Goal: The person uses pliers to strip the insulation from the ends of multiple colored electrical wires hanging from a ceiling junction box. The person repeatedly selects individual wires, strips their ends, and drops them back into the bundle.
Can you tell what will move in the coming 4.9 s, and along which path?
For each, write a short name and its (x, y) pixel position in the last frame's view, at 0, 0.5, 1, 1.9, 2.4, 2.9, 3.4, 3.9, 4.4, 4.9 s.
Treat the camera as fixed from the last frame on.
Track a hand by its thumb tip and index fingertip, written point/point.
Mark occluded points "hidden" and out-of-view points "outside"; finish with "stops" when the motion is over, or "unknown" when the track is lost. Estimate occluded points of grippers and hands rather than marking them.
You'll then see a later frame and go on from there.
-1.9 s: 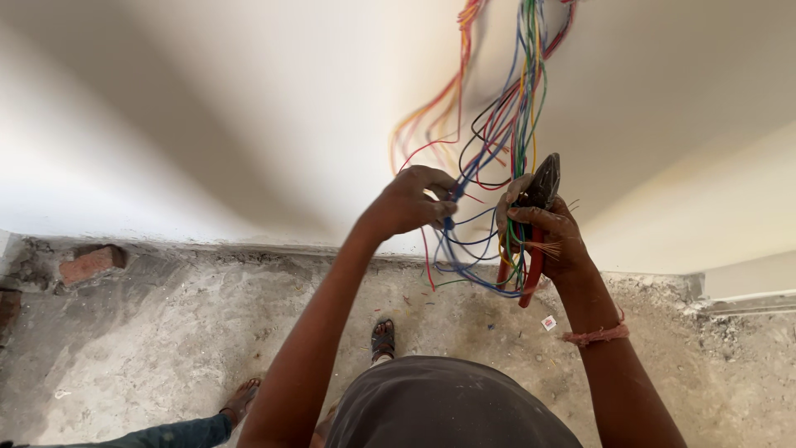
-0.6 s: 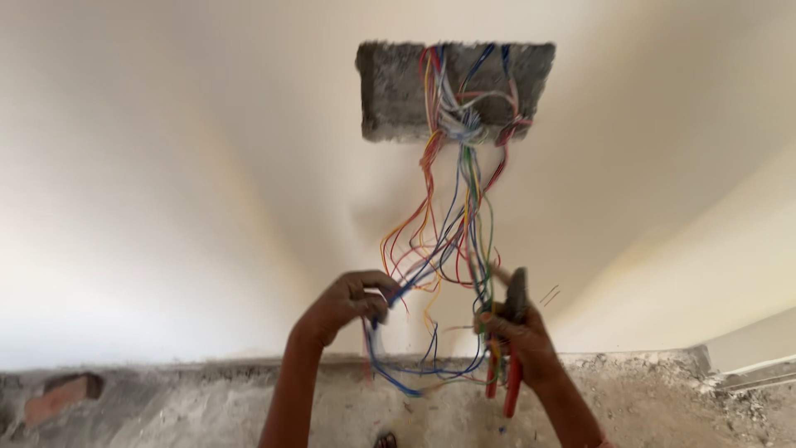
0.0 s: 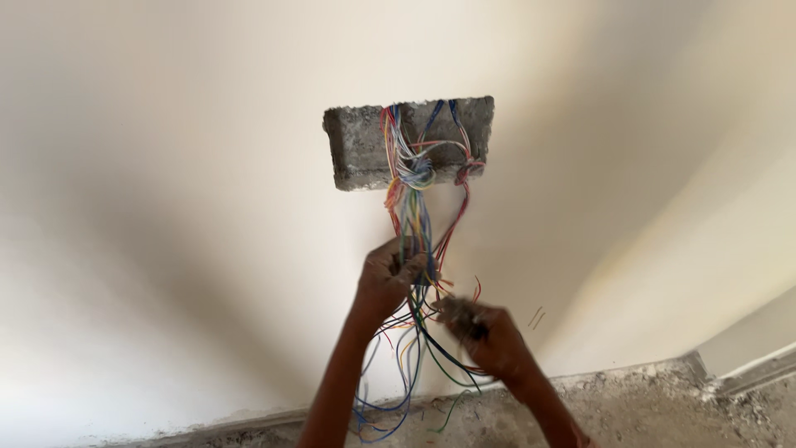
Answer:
red-handled pliers: (463, 321) (505, 287) (531, 280) (463, 313) (452, 333) (509, 301) (528, 296) (414, 343) (390, 352) (435, 313)
bundle of multicolored electrical wires: (417, 280) (382, 275) (392, 273) (405, 277) (408, 281) (400, 279) (394, 277) (388, 274) (385, 269) (401, 261)
left hand: (421, 252)/(426, 254) (384, 299)/(373, 306) (368, 330)/(376, 326) (359, 328)/(397, 326) (367, 332)/(407, 327) (331, 321)/(374, 313) (321, 312)/(355, 299) (330, 314)/(362, 293) (332, 312)/(363, 295) (365, 337)/(364, 319)
right hand: (445, 322)/(440, 308) (484, 277)/(478, 270) (508, 267)/(502, 261) (434, 311)/(438, 307) (420, 323)/(425, 330) (480, 292)/(494, 306) (500, 287)/(505, 290) (395, 348)/(401, 340) (380, 366)/(394, 365) (412, 306)/(412, 314)

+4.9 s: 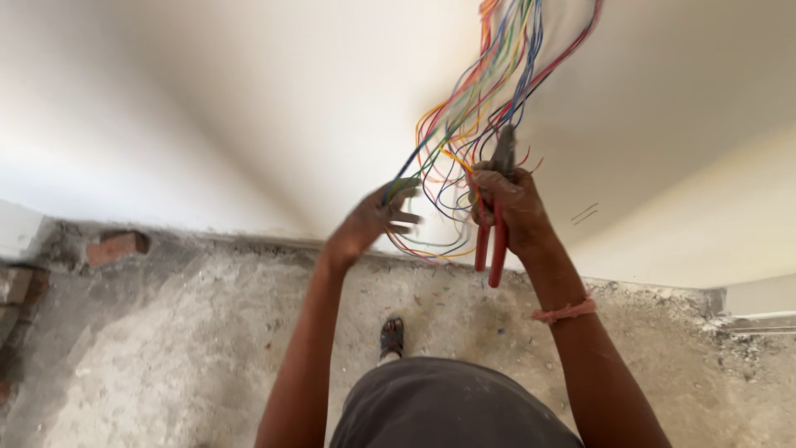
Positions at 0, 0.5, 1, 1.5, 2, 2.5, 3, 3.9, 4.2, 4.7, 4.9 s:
red-handled pliers: (498, 187) (500, 209) (486, 256) (480, 214) (474, 189) (481, 211) (486, 218) (479, 230) (479, 227) (485, 243) (512, 261)
bundle of multicolored electrical wires: (473, 118) (497, 107) (491, 106) (487, 104) (492, 105) (485, 104) (485, 107) (471, 106) (478, 108) (470, 116) (465, 120)
left hand: (413, 196)/(412, 178) (464, 208)/(472, 205) (450, 173)/(451, 165) (441, 169)/(440, 168) (454, 162)/(468, 183) (467, 190)/(463, 186) (453, 164)/(453, 171) (463, 198)/(459, 194) (466, 196)/(457, 197) (480, 239)/(463, 242) (491, 249)/(477, 255)
right hand: (474, 173)/(471, 182) (475, 191)/(468, 200) (487, 238)/(481, 229) (487, 249)/(485, 242) (477, 236)/(496, 240) (470, 252)/(468, 226) (479, 261)/(463, 232) (478, 271)/(468, 248) (468, 265)/(464, 239) (480, 287)/(472, 261) (504, 289)/(507, 273)

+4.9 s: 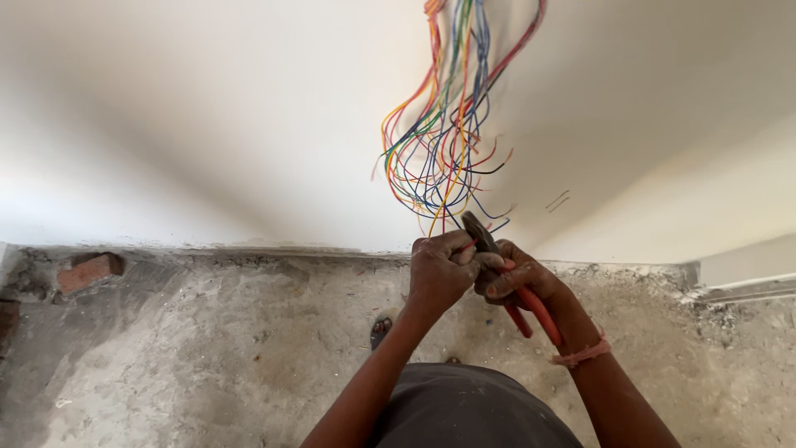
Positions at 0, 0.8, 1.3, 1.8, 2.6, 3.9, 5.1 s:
red-handled pliers: (498, 261) (480, 258) (497, 283) (488, 264) (510, 152) (443, 225) (519, 168)
bundle of multicolored electrical wires: (440, 124) (421, 131) (433, 130) (454, 112) (473, 115) (450, 109) (454, 105)
left hand: (476, 251)/(463, 259) (465, 231)/(448, 242) (458, 244)/(417, 233) (425, 187)/(404, 166) (448, 191)/(455, 188) (393, 173)/(390, 149) (416, 227)/(400, 206)
right hand: (492, 290)/(494, 274) (468, 263)/(469, 252) (494, 279)/(484, 269) (485, 280)/(461, 263) (488, 153)/(501, 149) (410, 233)/(408, 231) (518, 140)/(510, 147)

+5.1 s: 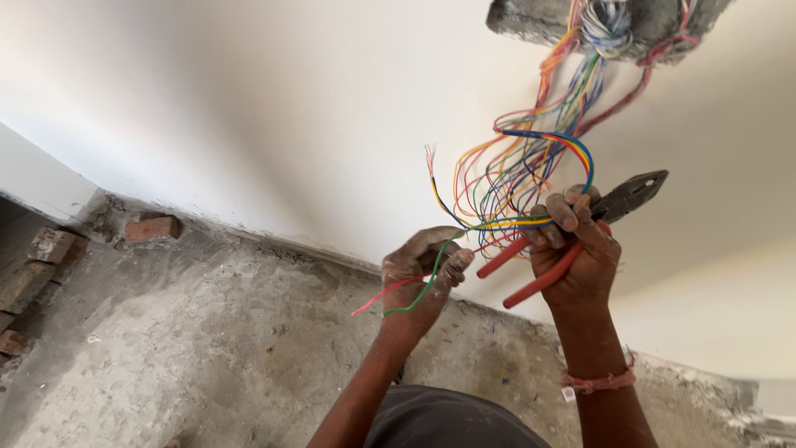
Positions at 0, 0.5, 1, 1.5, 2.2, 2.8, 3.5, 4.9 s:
red-handled pliers: (582, 227) (519, 269) (570, 274) (511, 280) (502, 283) (511, 286) (513, 252) (529, 284)
bundle of multicolored electrical wires: (535, 156) (531, 152) (528, 162) (530, 161) (524, 158) (527, 159) (535, 145) (541, 137)
left hand: (470, 254)/(460, 232) (458, 208)/(459, 202) (493, 219)/(481, 219) (485, 237)/(475, 234) (482, 260)/(482, 245) (482, 259)/(485, 265) (464, 208)/(468, 212) (450, 180)/(499, 174)
right hand: (588, 201)/(578, 205) (518, 247)/(503, 254) (542, 290)/(553, 245) (491, 297)/(491, 266) (481, 280)/(483, 291) (487, 283)/(488, 291) (506, 252)/(511, 247) (539, 276)/(528, 270)

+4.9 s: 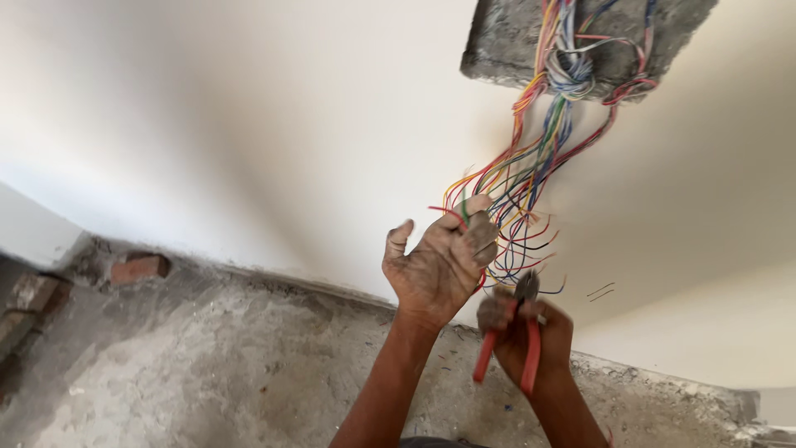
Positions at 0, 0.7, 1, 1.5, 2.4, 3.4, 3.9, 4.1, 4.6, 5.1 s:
red-handled pliers: (517, 319) (503, 339) (493, 323) (494, 317) (501, 312) (518, 300) (556, 305) (570, 315) (557, 314) (518, 279)
bundle of multicolored electrical wires: (516, 180) (520, 197) (526, 191) (515, 191) (507, 189) (510, 200) (517, 188) (516, 188) (512, 196) (520, 187)
left hand: (430, 223)/(477, 216) (467, 232)/(451, 219) (472, 246)/(458, 231) (472, 279)/(472, 280) (484, 287)/(479, 279) (462, 201)/(453, 124) (555, 298)/(490, 294) (561, 296)/(492, 303) (529, 262)/(495, 278) (468, 251)/(465, 247)
right hand: (526, 310)/(516, 303) (484, 338)/(472, 313) (476, 344)/(458, 321) (472, 325)/(474, 320) (482, 317)/(481, 318) (493, 294)/(494, 300) (540, 328)/(535, 301) (572, 355)/(548, 320) (548, 335)/(553, 319) (515, 285)/(516, 281)

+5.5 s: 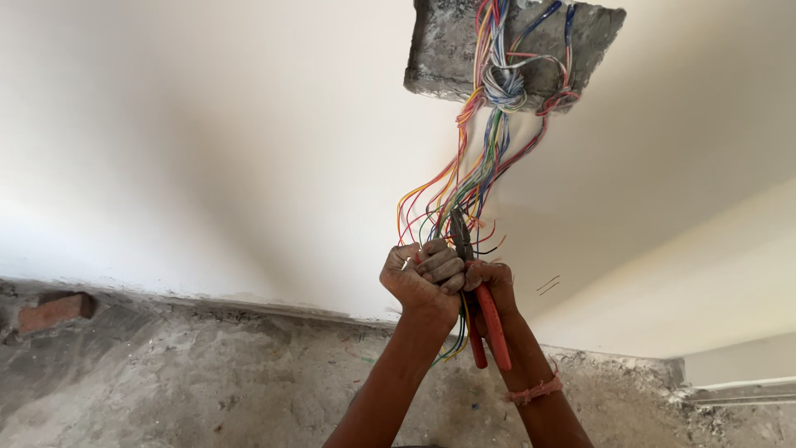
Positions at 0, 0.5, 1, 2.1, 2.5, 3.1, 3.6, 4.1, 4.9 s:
red-handled pliers: (474, 276) (498, 278) (485, 310) (531, 272) (589, 331) (517, 343) (490, 327) (433, 300) (430, 290)
bundle of multicolored electrical wires: (466, 193) (458, 195) (451, 199) (443, 202) (466, 204) (480, 204) (458, 210) (444, 216) (463, 196)
left hand: (421, 250)/(416, 261) (401, 239)/(406, 259) (360, 334)/(344, 333) (438, 356)/(442, 362) (392, 349)/(377, 348) (416, 197)/(408, 197) (300, 257)/(307, 275) (307, 308)/(315, 308) (435, 158)/(426, 164)
right hand: (472, 279)/(470, 275) (497, 272)/(504, 274) (492, 300)/(469, 292) (508, 276)/(499, 274) (561, 331)/(557, 346) (489, 345)/(492, 351) (465, 329)/(468, 334) (410, 289)/(413, 297) (409, 284)/(410, 289)

